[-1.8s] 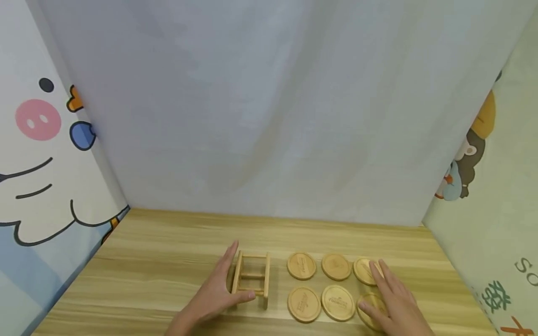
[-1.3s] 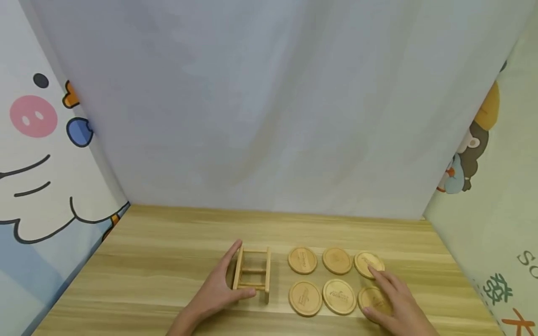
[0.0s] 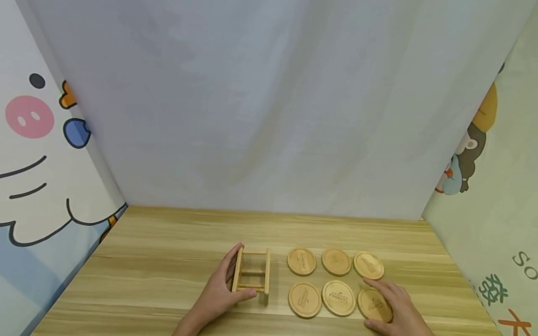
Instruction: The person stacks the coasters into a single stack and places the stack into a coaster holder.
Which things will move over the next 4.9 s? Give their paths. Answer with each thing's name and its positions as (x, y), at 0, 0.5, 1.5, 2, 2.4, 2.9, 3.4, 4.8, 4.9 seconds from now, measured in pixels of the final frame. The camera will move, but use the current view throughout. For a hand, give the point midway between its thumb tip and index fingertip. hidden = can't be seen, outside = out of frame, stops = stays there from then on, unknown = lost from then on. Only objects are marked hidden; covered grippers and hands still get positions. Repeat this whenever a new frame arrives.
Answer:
round wooden coaster: (375, 304) (374, 305) (373, 301) (367, 298) (356, 296) (347, 295) (340, 294) stops
right hand: (353, 292) (353, 292) (353, 289) (348, 286) (340, 284) (331, 284) (323, 284) stops

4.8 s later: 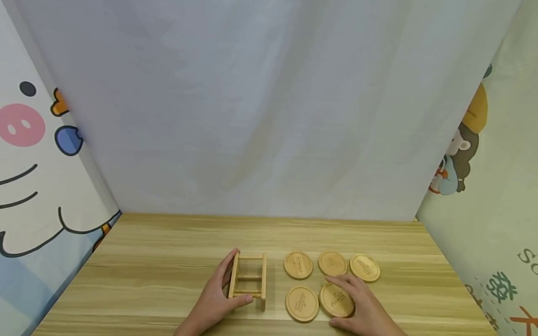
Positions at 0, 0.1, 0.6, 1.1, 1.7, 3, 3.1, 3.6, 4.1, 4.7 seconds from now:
right hand: (318, 290) (318, 290) (319, 290) (319, 290) (315, 290) (287, 295) (287, 296) (288, 297) (287, 296) (291, 291)

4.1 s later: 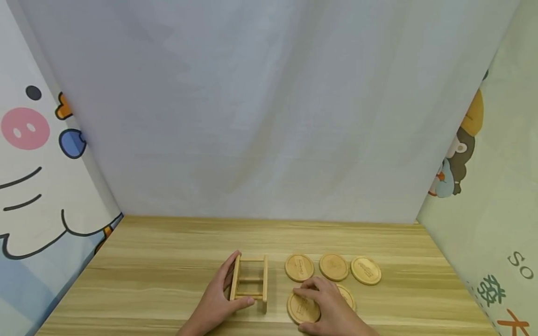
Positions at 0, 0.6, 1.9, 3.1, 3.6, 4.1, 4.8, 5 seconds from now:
round wooden coaster: (303, 307) (308, 300) (342, 296) stops
right hand: (288, 298) (292, 293) (324, 287) (322, 290) (335, 266) (347, 256) (347, 259) (348, 260)

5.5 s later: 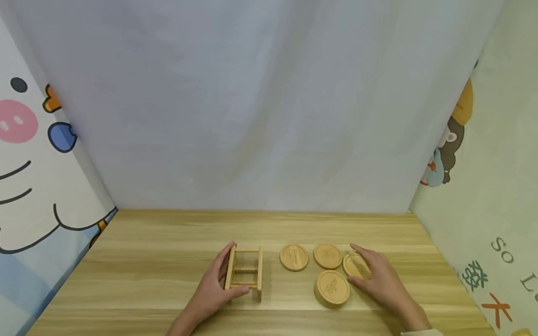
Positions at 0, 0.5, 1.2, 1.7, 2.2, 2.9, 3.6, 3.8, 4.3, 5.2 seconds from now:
round wooden coaster: (357, 266) (359, 265) (359, 263) (358, 261) (356, 262) (352, 266) (339, 276) (336, 277) (331, 279) (330, 283)
right hand: (341, 256) (343, 256) (341, 254) (341, 252) (339, 252) (333, 257) (321, 266) (318, 269) (314, 272) (313, 276)

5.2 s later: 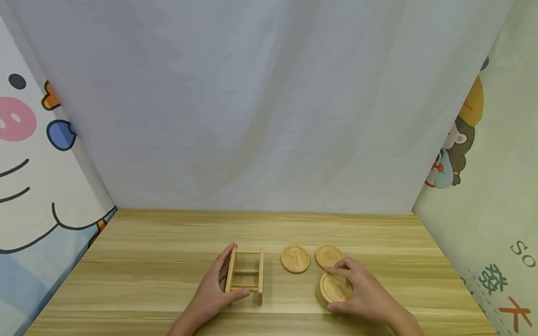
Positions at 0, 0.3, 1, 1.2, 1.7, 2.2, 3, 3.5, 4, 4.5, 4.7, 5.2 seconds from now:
right hand: (318, 280) (319, 280) (332, 254) (340, 252) (340, 253) (330, 248) (315, 246) stops

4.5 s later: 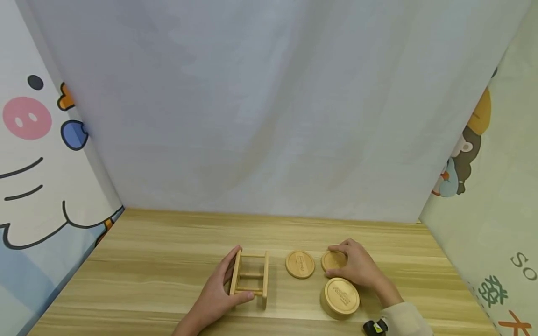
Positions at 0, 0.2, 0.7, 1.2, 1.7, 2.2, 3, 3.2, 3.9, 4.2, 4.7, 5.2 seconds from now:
round wooden coaster: (335, 263) (335, 262) (337, 261) (340, 258) (342, 256) (344, 257) (344, 265) (346, 266) (348, 274) (349, 278) (348, 285) (346, 291)
right hand: (319, 256) (320, 256) (320, 255) (324, 253) (327, 248) (328, 248) (328, 255) (328, 256) (330, 264) (330, 269) (330, 275) (327, 281)

